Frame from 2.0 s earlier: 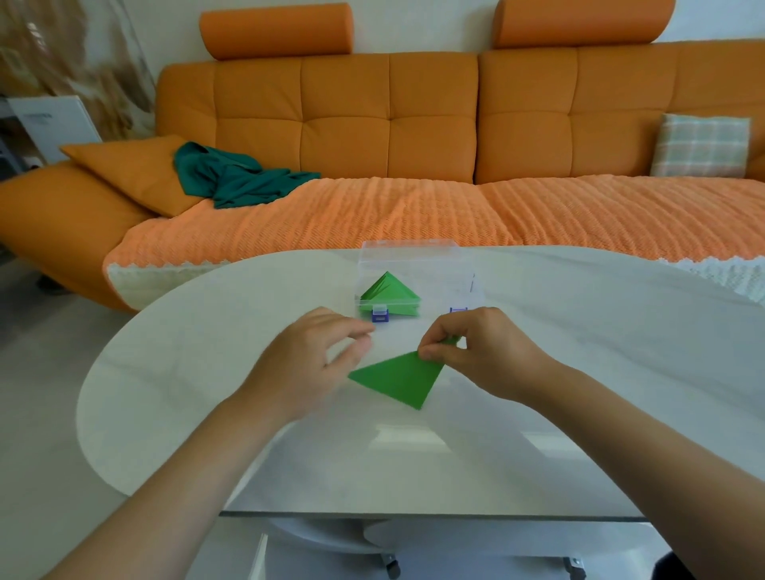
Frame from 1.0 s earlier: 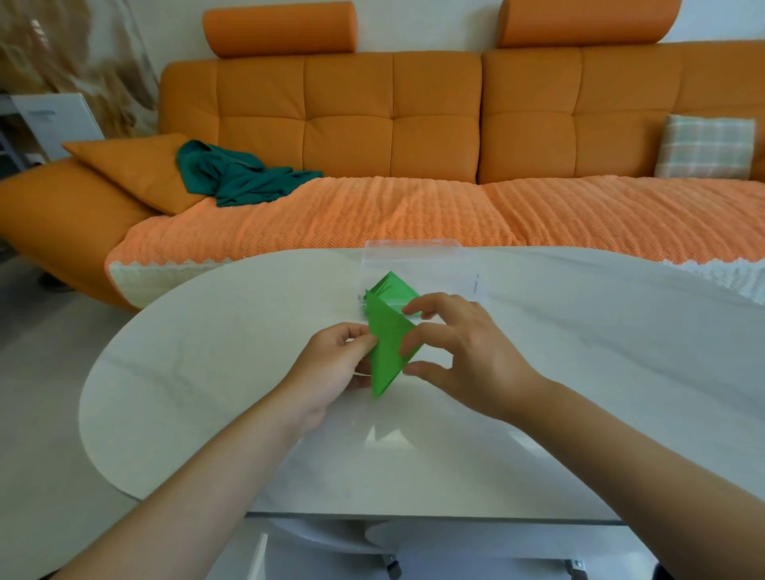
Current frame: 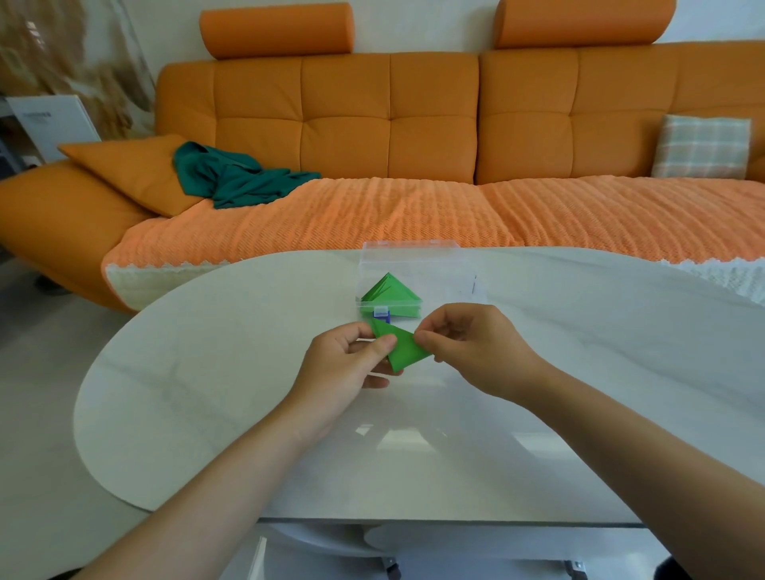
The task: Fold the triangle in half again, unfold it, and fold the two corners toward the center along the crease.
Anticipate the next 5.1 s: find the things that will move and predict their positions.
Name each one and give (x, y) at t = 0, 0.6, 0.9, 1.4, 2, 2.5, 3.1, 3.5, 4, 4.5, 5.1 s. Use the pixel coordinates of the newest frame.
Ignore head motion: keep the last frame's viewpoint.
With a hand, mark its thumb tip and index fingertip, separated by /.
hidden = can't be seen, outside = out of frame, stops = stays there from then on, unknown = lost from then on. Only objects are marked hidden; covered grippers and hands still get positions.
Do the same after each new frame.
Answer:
green folded paper triangle: (403, 347) (415, 361) (426, 374) (422, 392) (433, 397) (434, 383) stops
left hand: (390, 336)/(395, 336) (394, 347)/(397, 315) (400, 364)/(404, 351) (400, 380)/(408, 379) (406, 398)/(428, 404) (407, 422)/(441, 402) (423, 431)/(443, 401) (430, 436)/(446, 400) (433, 434)/(445, 405) (441, 441)/(450, 401) (439, 414)/(437, 394)
right hand: (418, 333)/(418, 339) (421, 349)/(420, 353) (429, 360)/(426, 363) (424, 373)/(423, 376) (427, 381)/(419, 379) (429, 390)/(420, 372) (449, 382)/(432, 365) (478, 354)/(441, 358) (437, 388)/(431, 360) (441, 385)/(433, 365) (462, 361)/(438, 362)

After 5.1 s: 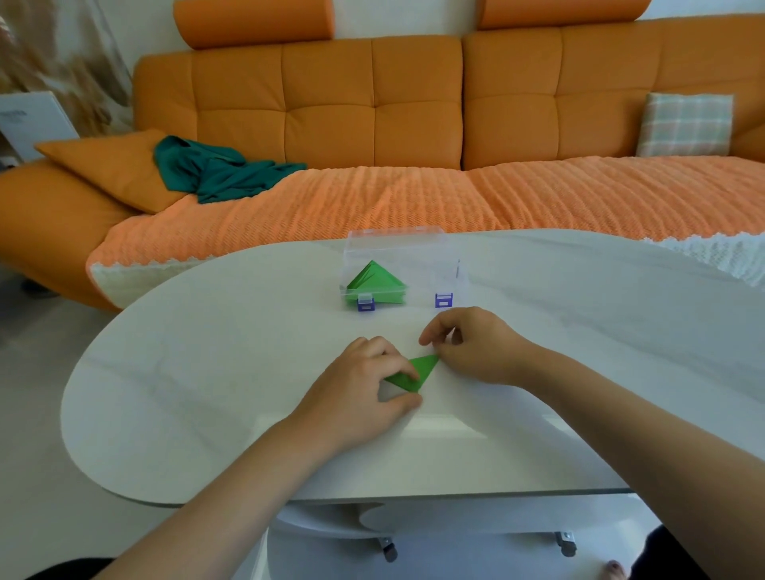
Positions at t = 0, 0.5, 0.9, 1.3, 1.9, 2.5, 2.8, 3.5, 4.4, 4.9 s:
green folded paper triangle: (416, 371) (407, 373) (395, 370) (403, 378) (391, 365) (385, 354) (388, 349) (420, 321) (396, 266) (376, 277)
left hand: (422, 395)/(420, 377) (414, 389)/(412, 372) (386, 343)/(393, 360) (393, 353)/(399, 361) (378, 345)/(384, 354) (376, 329)/(381, 339) (374, 333)/(382, 342) (368, 349)/(374, 360) (333, 285)/(332, 294) (345, 299)/(337, 282)
right hand: (444, 343)/(421, 345) (418, 377)/(409, 361) (414, 349)/(409, 354) (410, 347)/(405, 356) (415, 343)/(410, 350) (400, 333)/(401, 341) (403, 336)/(400, 339) (421, 292)/(418, 298) (405, 262)/(407, 260) (380, 275)/(380, 267)

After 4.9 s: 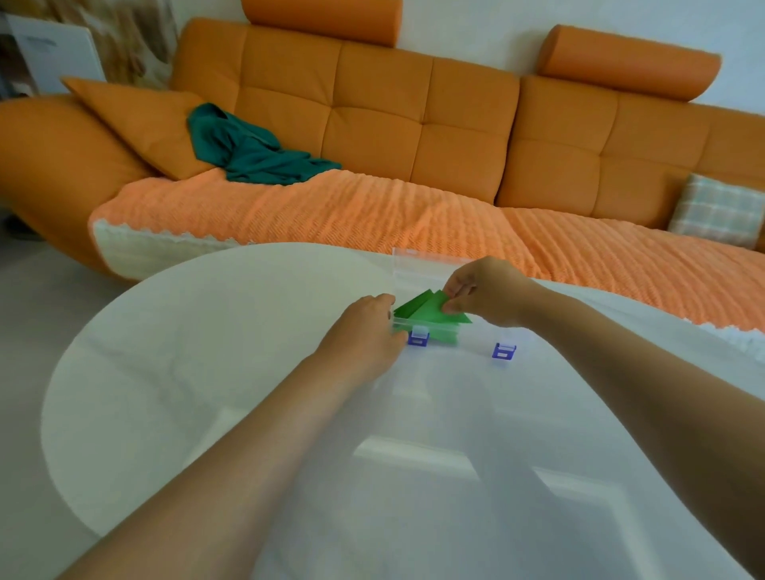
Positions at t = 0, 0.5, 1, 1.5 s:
right hand: (442, 310)/(444, 300) (437, 312)/(445, 305) (437, 317)/(475, 316) (431, 317)/(458, 319)

